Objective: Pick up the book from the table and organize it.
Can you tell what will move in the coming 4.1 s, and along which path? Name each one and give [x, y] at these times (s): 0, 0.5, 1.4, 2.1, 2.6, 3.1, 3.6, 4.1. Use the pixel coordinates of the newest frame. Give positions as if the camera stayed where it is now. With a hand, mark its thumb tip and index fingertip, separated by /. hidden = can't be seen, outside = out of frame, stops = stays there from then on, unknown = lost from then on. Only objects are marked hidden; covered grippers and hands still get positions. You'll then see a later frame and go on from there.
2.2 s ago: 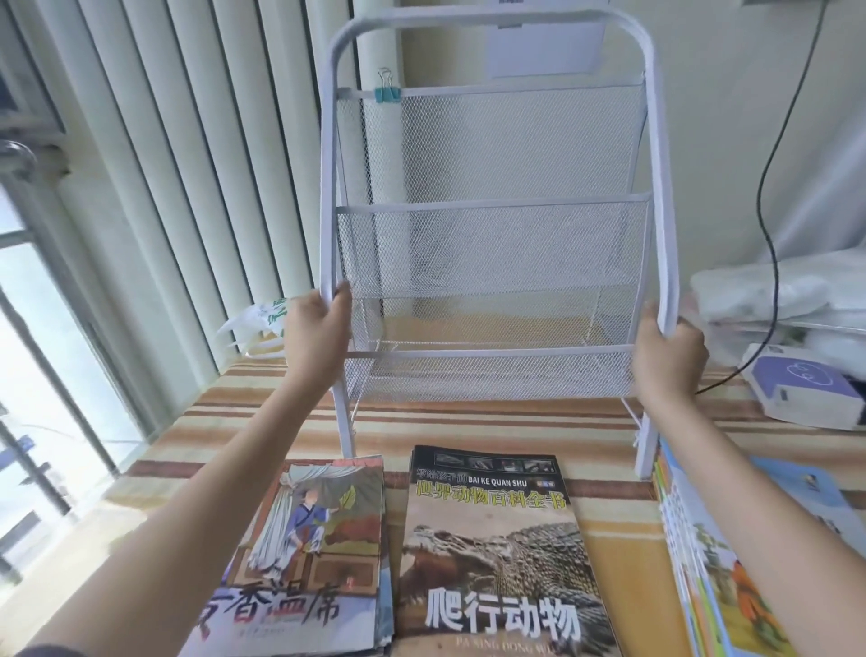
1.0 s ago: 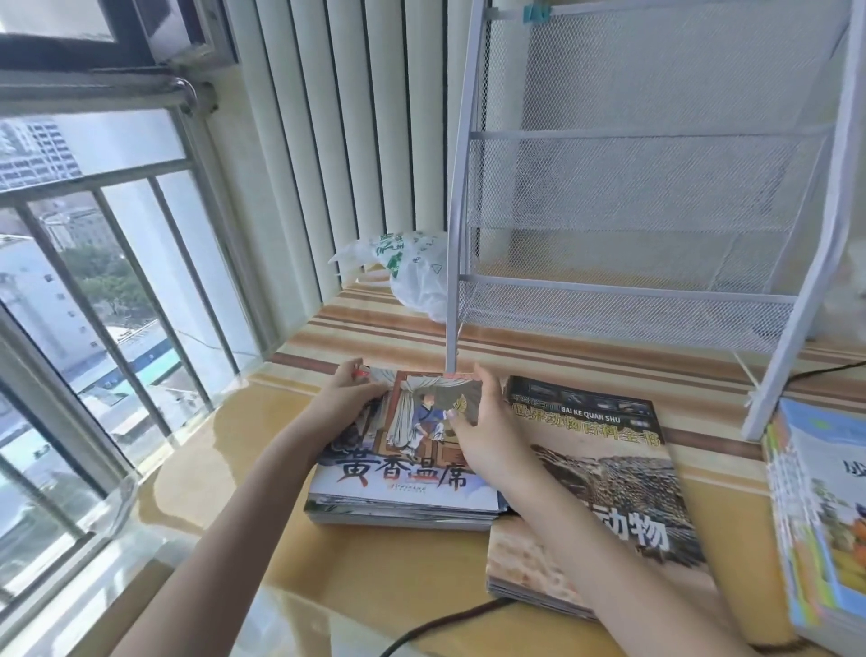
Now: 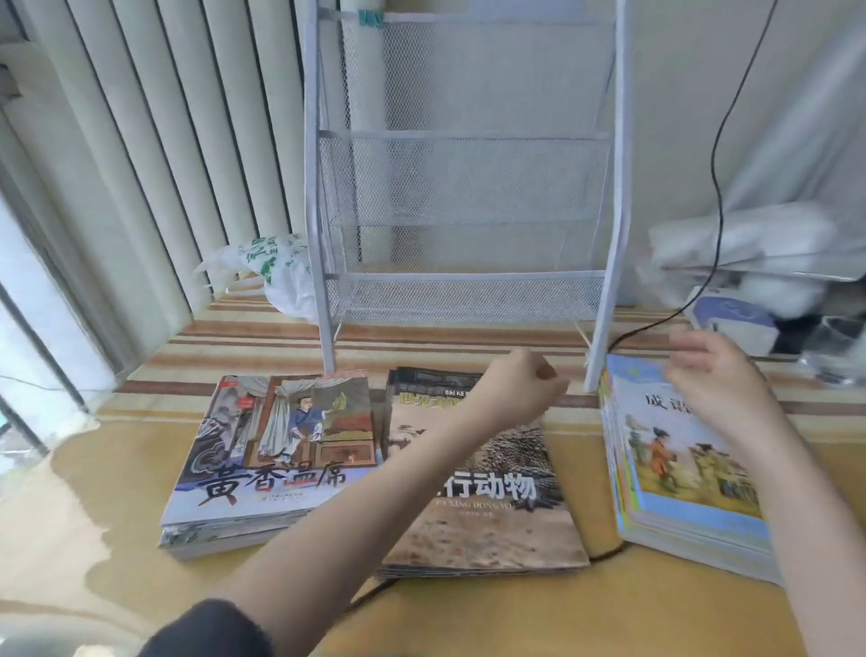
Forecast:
stack of blue idiom story books: [683, 461] [700, 460] [761, 402] [531, 133] [390, 172] [389, 192] [387, 209] [385, 212]
left hand: [562, 380]/[548, 402] [650, 391]/[620, 398] [759, 354]/[691, 301] [513, 92]/[466, 85] [376, 149]/[341, 143] [377, 167]/[323, 128] [378, 177]/[315, 99] [382, 164]/[324, 108]
right hand: [660, 363]/[665, 339] [722, 422]/[722, 431] [840, 398]/[799, 358] [575, 91]/[586, 81] [423, 152]/[430, 133] [419, 171]/[424, 152] [419, 174]/[439, 156] [426, 167]/[463, 140]

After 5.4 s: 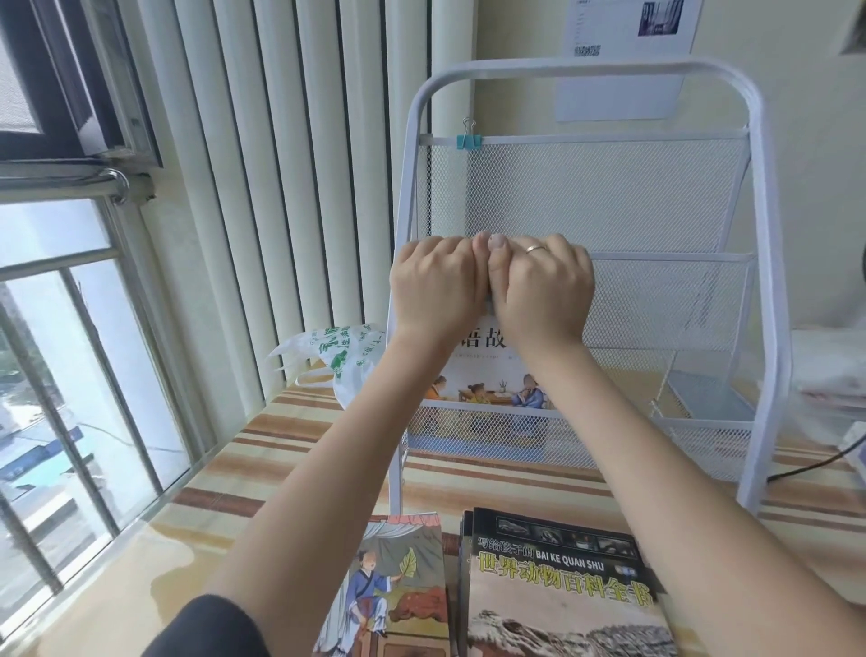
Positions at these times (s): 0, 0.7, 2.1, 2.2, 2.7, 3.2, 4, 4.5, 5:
stack of crocodile-cover animal books: [566, 596] [566, 596] [732, 613] [726, 608] [687, 558] [761, 256] [662, 323] [652, 337] [648, 343]
left hand: [467, 234]/[461, 276] [503, 444]/[495, 373] [669, 419]/[658, 420] [678, 409]/[681, 424] [663, 450]/[650, 441] [780, 75]/[762, 82] [652, 233]/[612, 196] [644, 247]/[607, 230] [636, 251]/[608, 223]
right hand: [507, 236]/[510, 262] [566, 454]/[558, 380] outside/[806, 478] [830, 507]/[788, 494] [817, 516]/[753, 468] outside [720, 235]/[762, 188] [707, 251]/[723, 214] [662, 209]/[673, 222]

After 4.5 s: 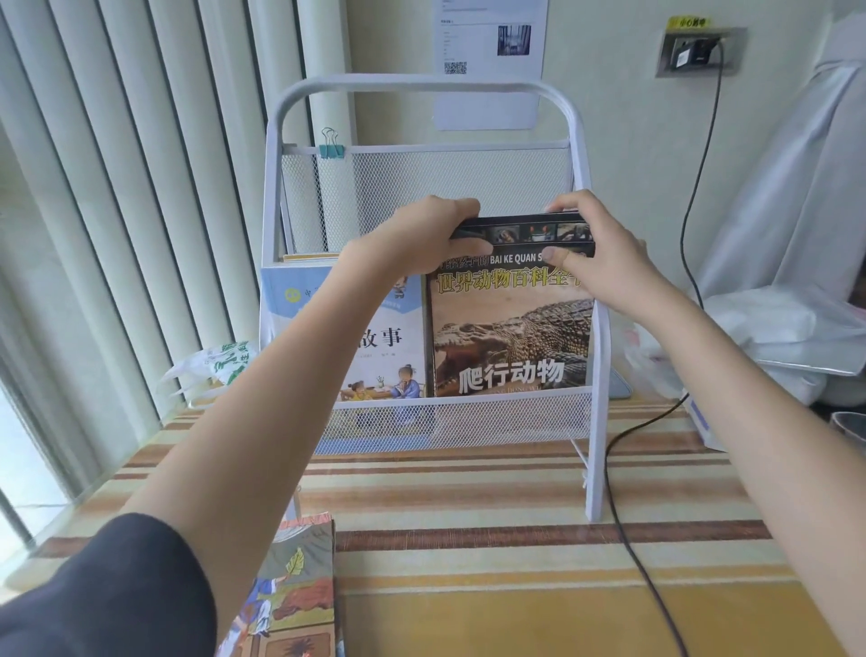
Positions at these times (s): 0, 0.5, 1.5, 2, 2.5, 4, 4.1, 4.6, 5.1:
stack of picture books with boy and curtain cover: [287, 596] [287, 596] [287, 596] [287, 596] [287, 596] outside outside outside outside
left hand: [492, 243]/[462, 229] [488, 247]/[468, 223] [497, 243]/[466, 229] [474, 164]/[453, 201] [373, 148]/[386, 189] [153, 638]/[121, 574] [157, 644]/[113, 571] [25, 570]/[40, 482] [112, 534]/[77, 531]
right hand: [542, 244]/[551, 212] [503, 210]/[519, 220] [523, 198]/[527, 209] [517, 232]/[523, 192] [486, 346]/[480, 318] [287, 580]/[331, 497] [294, 563]/[330, 499] [219, 524]/[257, 484] [266, 443]/[278, 527]

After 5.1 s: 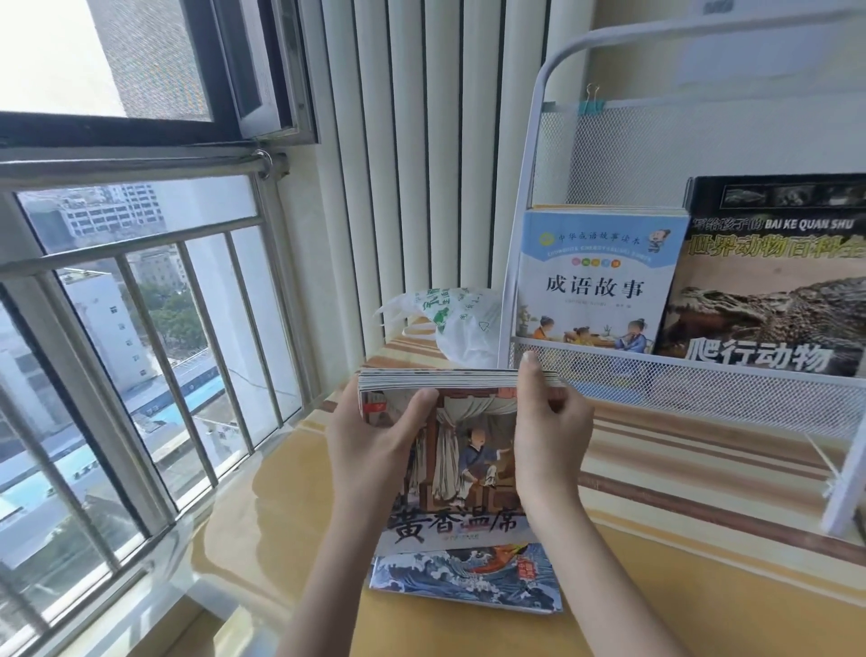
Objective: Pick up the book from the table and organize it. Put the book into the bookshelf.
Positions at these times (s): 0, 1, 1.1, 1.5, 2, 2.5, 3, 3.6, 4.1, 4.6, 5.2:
stack of picture books with boy and curtain cover: [457, 461] [639, 117] [624, 149] [614, 186] [612, 182] [609, 190] [614, 188] [616, 189] [612, 181] stops
stack of picture books with carp cover: [471, 573] [471, 573] [471, 573] [471, 573] [471, 573] [471, 573] [471, 573] [471, 573] [471, 573] [471, 573] [456, 532]
left hand: [434, 386]/[415, 378] [639, 35]/[608, 66] [623, 66]/[585, 99] [604, 133]/[557, 159] [596, 126]/[563, 155] [565, 123]/[560, 158] [568, 131]/[560, 169] [572, 155]/[579, 136] [547, 126]/[557, 116] [422, 390]/[407, 366] [428, 444]/[418, 450]
right hand: [528, 353]/[536, 418] outside/[753, 44] [718, 26]/[718, 71] [665, 102]/[678, 142] [594, 153]/[619, 144] [585, 163]/[606, 162] [601, 136]/[595, 141] [615, 159]/[607, 152] [699, 104]/[650, 110] [521, 448]/[510, 418] [506, 506]/[514, 469]

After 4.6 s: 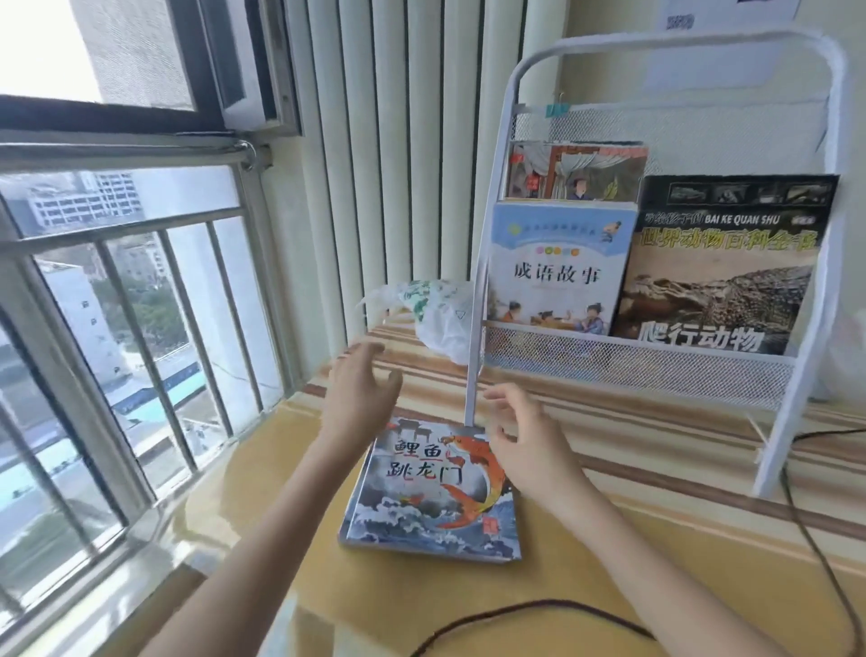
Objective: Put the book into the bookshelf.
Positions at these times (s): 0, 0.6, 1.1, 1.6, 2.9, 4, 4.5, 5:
stack of picture books with carp cover: [436, 488] [428, 478] [473, 435] [560, 462] [572, 470] [793, 18] [740, 52] [753, 96]
left hand: [399, 367]/[386, 345] [404, 418]/[396, 425] [445, 372]/[429, 355] [531, 347]/[537, 365] [596, 397]/[571, 381] outside outside outside/[742, 24]
right hand: [489, 418]/[480, 392] [476, 473]/[483, 439] [525, 411]/[515, 398] [675, 351]/[624, 375] [697, 368]/[679, 408] outside outside outside

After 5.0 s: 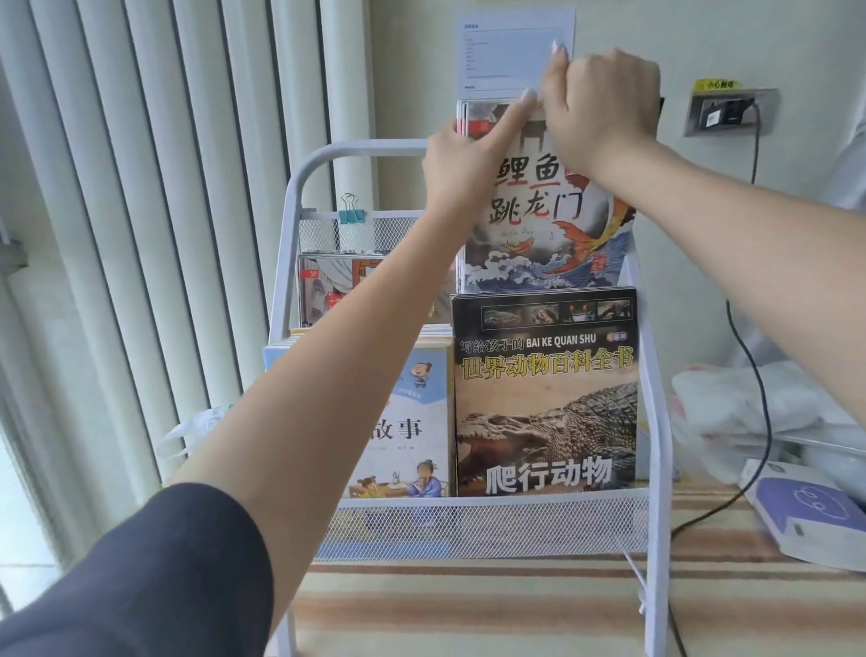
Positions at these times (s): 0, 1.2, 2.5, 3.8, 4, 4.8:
stack of picture books with carp cover: [548, 201] [517, 274] [526, 276] [536, 275] [535, 275] [542, 274]
left hand: [535, 104]/[517, 141] [464, 298]/[475, 240] [459, 294]/[443, 244] [470, 290]/[472, 242] [468, 285]/[466, 240] [363, 215]/[376, 193]
right hand: [560, 43]/[576, 107] [509, 212]/[554, 243] [447, 279]/[475, 247] [568, 270]/[580, 241] [564, 271]/[576, 240] [689, 263]/[683, 254]

